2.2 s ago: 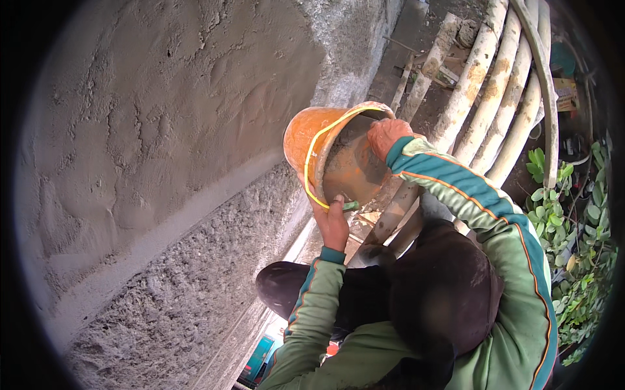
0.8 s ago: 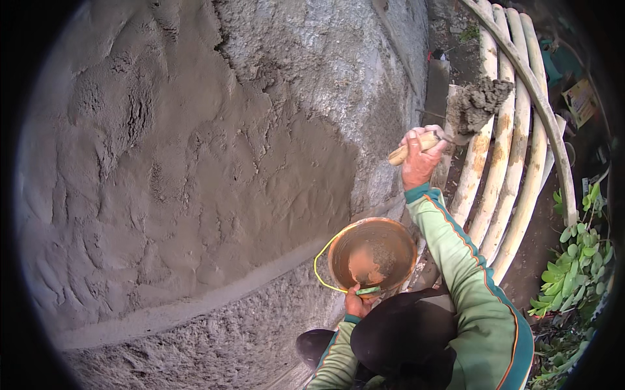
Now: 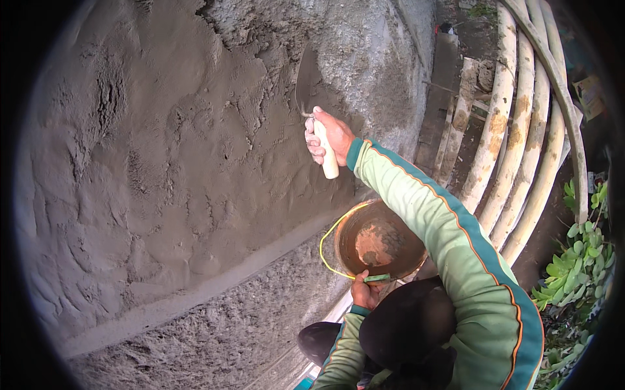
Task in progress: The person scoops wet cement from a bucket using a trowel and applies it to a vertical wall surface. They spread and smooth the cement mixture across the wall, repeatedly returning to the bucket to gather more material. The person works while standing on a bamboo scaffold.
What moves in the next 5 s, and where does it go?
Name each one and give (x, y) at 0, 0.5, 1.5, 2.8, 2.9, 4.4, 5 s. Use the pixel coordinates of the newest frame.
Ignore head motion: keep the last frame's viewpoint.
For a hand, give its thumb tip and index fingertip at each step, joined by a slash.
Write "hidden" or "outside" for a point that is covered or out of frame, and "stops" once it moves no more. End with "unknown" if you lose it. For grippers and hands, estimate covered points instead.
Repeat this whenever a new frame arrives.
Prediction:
orange bucket with yellow handle: (379, 242) (380, 244) (380, 245) (376, 218) (376, 216) (393, 214) (384, 201)
wooden-handled steel trowel: (310, 102) (316, 115) (310, 127) (393, 215) (392, 203) (405, 212) (400, 220)
left hand: (365, 271)/(372, 266) (369, 270)/(376, 264) (370, 270)/(378, 264) (370, 256)/(354, 246) (370, 256)/(356, 245) (373, 264)/(350, 235) (367, 244)/(367, 235)
right hand: (315, 108)/(311, 130) (323, 122)/(316, 143) (314, 145)/(315, 165) (406, 219)/(409, 213) (406, 213)/(409, 207) (420, 224)/(428, 217) (415, 243)/(410, 241)

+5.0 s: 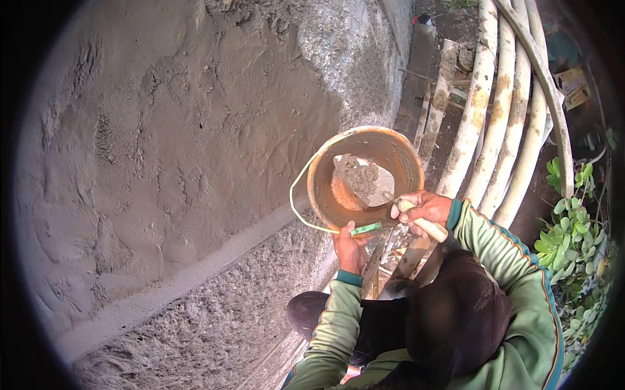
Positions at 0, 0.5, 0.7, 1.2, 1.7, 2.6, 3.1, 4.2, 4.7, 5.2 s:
orange bucket with yellow handle: (365, 179) (360, 200) (363, 208) (366, 211) (358, 219) (366, 188) (365, 185) (364, 193) (365, 208) (362, 222)
wooden-handled steel trowel: (385, 195) (507, 79) (332, 79) (308, 91) (290, 102) (405, 178) (379, 161) (412, 118) (336, 66) (249, 62)
left hand: (351, 224)/(349, 215) (347, 235)/(350, 230) (349, 236)/(355, 231) (353, 243)/(357, 237) (350, 247)/(354, 242) (355, 226)/(351, 219) (366, 228)/(336, 209) (352, 228)/(352, 221) (355, 238)/(354, 233) (355, 247)/(357, 243)
right hand: (403, 218)/(397, 216) (445, 84)/(454, 70) (343, 119)/(351, 103) (324, 97)/(319, 113) (298, 104)/(294, 122) (421, 189)/(427, 180) (391, 185)/(395, 176) (416, 162)/(406, 152) (321, 107)/(329, 103) (249, 65)/(236, 89)

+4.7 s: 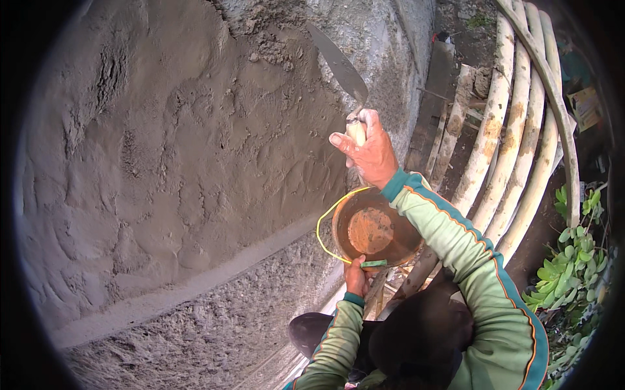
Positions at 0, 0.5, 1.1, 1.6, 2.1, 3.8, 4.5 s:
orange bucket with yellow handle: (375, 228) (371, 242) (375, 237) (382, 229) (386, 230) (300, 357) outside
wooden-handled steel trowel: (354, 93) (271, 86) (285, 108) (279, 158) (273, 180) (589, 208) (362, 313)
left hand: (363, 256)/(362, 252) (362, 265)/(365, 261) (360, 261)/(366, 258) (367, 255)/(372, 250) (373, 269)/(381, 263) outside outside
right hand: (338, 133)/(346, 129) (270, 88)/(257, 111) (285, 135)/(286, 158) (294, 167)/(306, 180) (288, 186)/(299, 204) (587, 298)/(583, 277) (447, 369)/(467, 351)

